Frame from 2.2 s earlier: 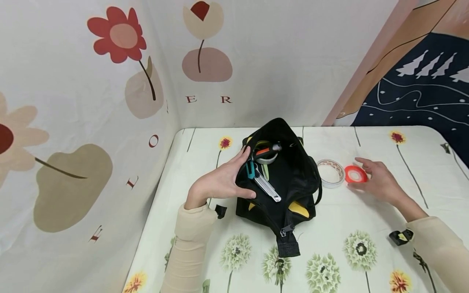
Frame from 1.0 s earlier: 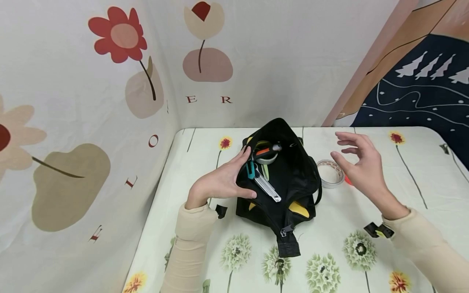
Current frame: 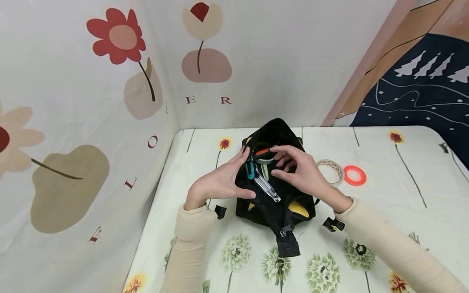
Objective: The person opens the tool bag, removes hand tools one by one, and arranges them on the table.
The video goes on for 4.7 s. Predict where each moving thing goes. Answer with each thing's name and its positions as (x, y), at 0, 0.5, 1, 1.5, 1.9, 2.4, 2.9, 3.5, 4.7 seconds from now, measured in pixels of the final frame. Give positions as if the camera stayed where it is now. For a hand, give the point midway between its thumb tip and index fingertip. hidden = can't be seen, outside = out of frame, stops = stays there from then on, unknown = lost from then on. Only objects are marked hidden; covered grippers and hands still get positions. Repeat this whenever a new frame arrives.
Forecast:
silver and black utility knife: (265, 186) (265, 186) (264, 184) (264, 183) (263, 183) (263, 182) (263, 179) (265, 175) (267, 158)
right hand: (266, 162) (261, 173) (258, 179) (256, 183) (255, 184) (255, 183) (258, 182) (265, 177) (265, 164)

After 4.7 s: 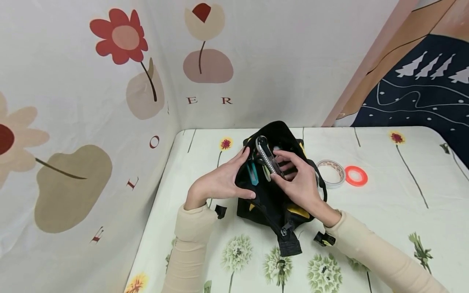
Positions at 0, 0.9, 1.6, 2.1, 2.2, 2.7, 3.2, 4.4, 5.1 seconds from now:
silver and black utility knife: (268, 159) (304, 154) (339, 156) (355, 158) (357, 159) (368, 163) (373, 168) (374, 177) (373, 177)
right hand: (267, 164) (304, 162) (338, 161) (354, 163) (357, 163) (367, 166) (373, 170) (373, 178) (373, 179)

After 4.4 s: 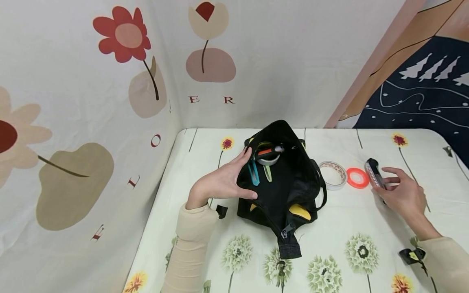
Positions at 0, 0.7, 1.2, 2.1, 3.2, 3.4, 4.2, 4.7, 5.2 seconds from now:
right hand: (375, 180) (375, 181) (375, 181) (374, 173) (345, 163) (336, 161) (298, 163) (280, 161) (270, 158)

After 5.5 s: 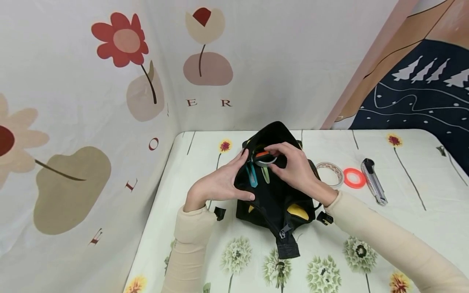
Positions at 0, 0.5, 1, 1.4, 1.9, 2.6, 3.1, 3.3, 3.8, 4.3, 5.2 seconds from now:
black and orange utility knife: (264, 153) (264, 153) (264, 154) (263, 154) (262, 155) (263, 159) (264, 162) (265, 163) (268, 167) (271, 168) (289, 160)
right hand: (261, 157) (257, 157) (255, 157) (253, 157) (253, 156) (254, 157) (254, 160) (256, 161) (257, 168) (259, 170) (274, 163)

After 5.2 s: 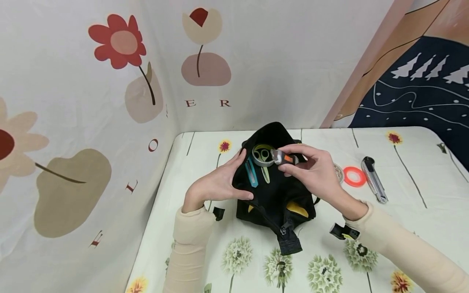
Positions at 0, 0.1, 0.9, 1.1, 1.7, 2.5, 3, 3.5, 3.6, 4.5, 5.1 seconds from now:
black and orange utility knife: (288, 159) (292, 158) (317, 152) (324, 155) (355, 155) (384, 159) (393, 165) (399, 168) (399, 168) (392, 175) (390, 177)
right hand: (273, 163) (277, 161) (308, 150) (315, 149) (348, 147) (378, 150) (389, 151) (396, 154) (394, 155) (387, 163) (384, 165)

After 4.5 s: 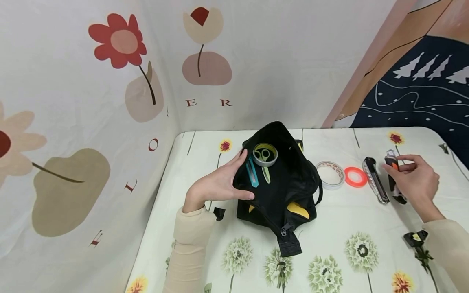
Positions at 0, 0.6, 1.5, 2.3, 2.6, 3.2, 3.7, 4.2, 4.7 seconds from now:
right hand: (389, 163) (385, 165) (385, 166) (391, 161) (390, 155) (362, 144) (342, 139) (318, 140) (287, 147)

